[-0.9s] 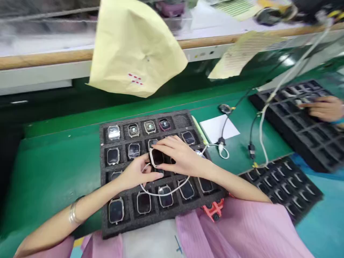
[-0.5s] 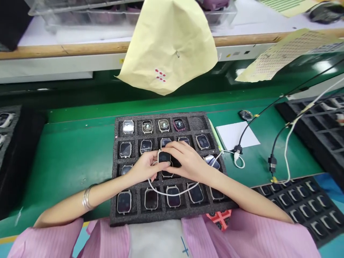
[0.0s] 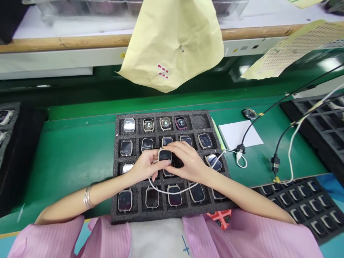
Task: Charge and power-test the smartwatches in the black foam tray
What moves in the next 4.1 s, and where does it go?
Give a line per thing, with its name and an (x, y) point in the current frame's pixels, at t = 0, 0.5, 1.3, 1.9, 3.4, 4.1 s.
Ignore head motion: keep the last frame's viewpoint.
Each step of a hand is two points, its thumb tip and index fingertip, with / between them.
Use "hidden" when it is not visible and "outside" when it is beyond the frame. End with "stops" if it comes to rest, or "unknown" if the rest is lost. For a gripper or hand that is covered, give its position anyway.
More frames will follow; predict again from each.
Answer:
gold-rimmed smartwatch: (166, 158) (165, 159) (165, 170) (166, 159) (165, 167) (165, 161)
left hand: (172, 162)/(166, 162) (172, 163)/(169, 162) (168, 177)/(169, 178) (169, 163)/(170, 154) (167, 169)/(167, 168) (167, 162)/(167, 159)
right hand: (164, 162)/(162, 150) (164, 165)/(163, 151) (174, 173)/(162, 163) (166, 169)/(159, 149) (172, 168)/(160, 156) (164, 173)/(159, 151)

